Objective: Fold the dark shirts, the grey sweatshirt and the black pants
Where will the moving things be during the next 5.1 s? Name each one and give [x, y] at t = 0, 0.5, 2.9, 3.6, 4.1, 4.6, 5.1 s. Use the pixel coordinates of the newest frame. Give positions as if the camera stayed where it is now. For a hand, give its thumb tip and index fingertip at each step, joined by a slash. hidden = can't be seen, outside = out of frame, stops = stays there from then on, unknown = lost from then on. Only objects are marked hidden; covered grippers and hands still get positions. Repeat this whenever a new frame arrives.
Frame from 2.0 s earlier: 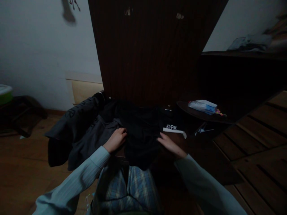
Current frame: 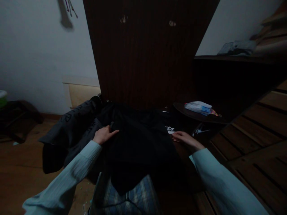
plain black shirt: [140, 145] [140, 145] [132, 145] [132, 146] [131, 145] [131, 147] [132, 147]
left hand: [119, 131]/[112, 133] [112, 129]/[111, 129] [98, 115]/[94, 118] [100, 122]/[98, 123] [108, 120]/[102, 119] [108, 117]/[111, 122] [114, 127]/[124, 124]
right hand: [172, 135]/[171, 136] [164, 133]/[164, 135] [142, 128]/[141, 122] [142, 131]/[141, 124] [138, 125]/[141, 120] [134, 131]/[135, 125] [135, 132]/[135, 126]

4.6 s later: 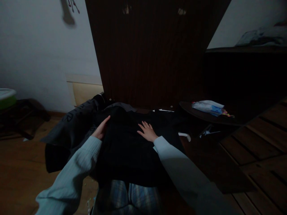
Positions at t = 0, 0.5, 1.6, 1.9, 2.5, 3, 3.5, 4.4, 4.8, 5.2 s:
plain black shirt: [134, 148] [135, 148] [131, 149] [130, 150] [128, 149] [130, 149] [130, 150] [131, 150] [129, 150] [128, 151]
left hand: [111, 117]/[114, 121] [117, 127]/[127, 124] [108, 128]/[109, 127] [109, 128]/[110, 126] [106, 127]/[108, 126] [109, 128]/[110, 122] [106, 129]/[111, 126] [110, 126]/[112, 123] [112, 127]/[114, 127] [110, 129]/[113, 129]
right hand: [137, 131]/[138, 125] [138, 133]/[139, 126] [129, 126]/[131, 128] [128, 114]/[130, 115] [127, 106]/[126, 108] [126, 119]/[129, 120] [128, 118]/[130, 121] [132, 125]/[133, 123] [128, 111]/[127, 110] [124, 111]/[125, 111]

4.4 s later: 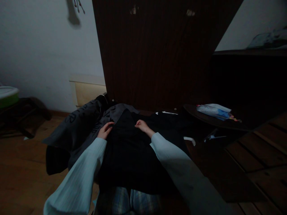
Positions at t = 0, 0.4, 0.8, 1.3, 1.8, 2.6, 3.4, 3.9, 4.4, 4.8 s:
plain black shirt: [134, 153] [132, 153] [131, 154] [129, 151] [132, 152] [144, 151] [149, 151] stops
left hand: [113, 128]/[115, 125] [115, 129]/[116, 128] [113, 130]/[116, 131] [111, 127]/[113, 127] unknown
right hand: [135, 127]/[136, 125] [131, 113]/[130, 111] [127, 113]/[128, 112] [122, 110]/[124, 106] [124, 132]/[123, 124] [164, 119]/[164, 115] [187, 132]/[190, 134] unknown

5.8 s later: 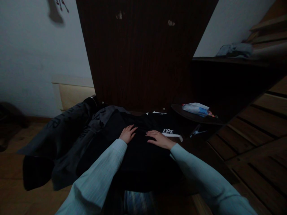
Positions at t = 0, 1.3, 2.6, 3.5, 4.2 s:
plain black shirt: [139, 152] [132, 152] [127, 152] [122, 154] [122, 154]
left hand: [135, 134]/[137, 128] [114, 117]/[114, 114] [110, 121]/[111, 112] [93, 146]/[85, 150] [88, 151]/[81, 149]
right hand: [147, 141]/[145, 136] [151, 120]/[153, 120] [141, 123]/[142, 115] [135, 128]/[136, 123] [134, 128]/[136, 123]

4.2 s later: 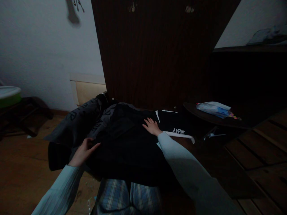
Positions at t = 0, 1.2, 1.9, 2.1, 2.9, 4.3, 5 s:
plain black shirt: [130, 149] [125, 151] [136, 150] stops
left hand: [99, 143]/[93, 141] [102, 150]/[98, 144] [117, 173]/[128, 161] [121, 175]/[129, 163] [125, 121]/[124, 116] [124, 123]/[126, 121] [124, 122]/[126, 121]
right hand: [143, 125]/[144, 120] [114, 114]/[113, 114] [132, 117]/[132, 116] [133, 116]/[133, 117] [133, 119]/[135, 119] [132, 126]/[136, 126] [132, 125]/[136, 125]

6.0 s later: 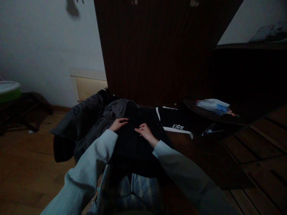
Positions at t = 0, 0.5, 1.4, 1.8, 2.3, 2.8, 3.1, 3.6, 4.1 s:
plain black shirt: [137, 146] [137, 149] [138, 145] [139, 144] [139, 145] [140, 139] [141, 139] [141, 139] [142, 137]
left hand: [129, 123]/[129, 120] [123, 133]/[123, 123] [120, 139]/[122, 140] stops
right hand: [134, 130]/[139, 128] [134, 137]/[139, 136] [134, 137]/[138, 136] [134, 137]/[138, 136] [134, 136]/[138, 135] [131, 155]/[131, 146] [134, 157]/[133, 157] [134, 156]/[133, 154] [134, 153]/[133, 150]

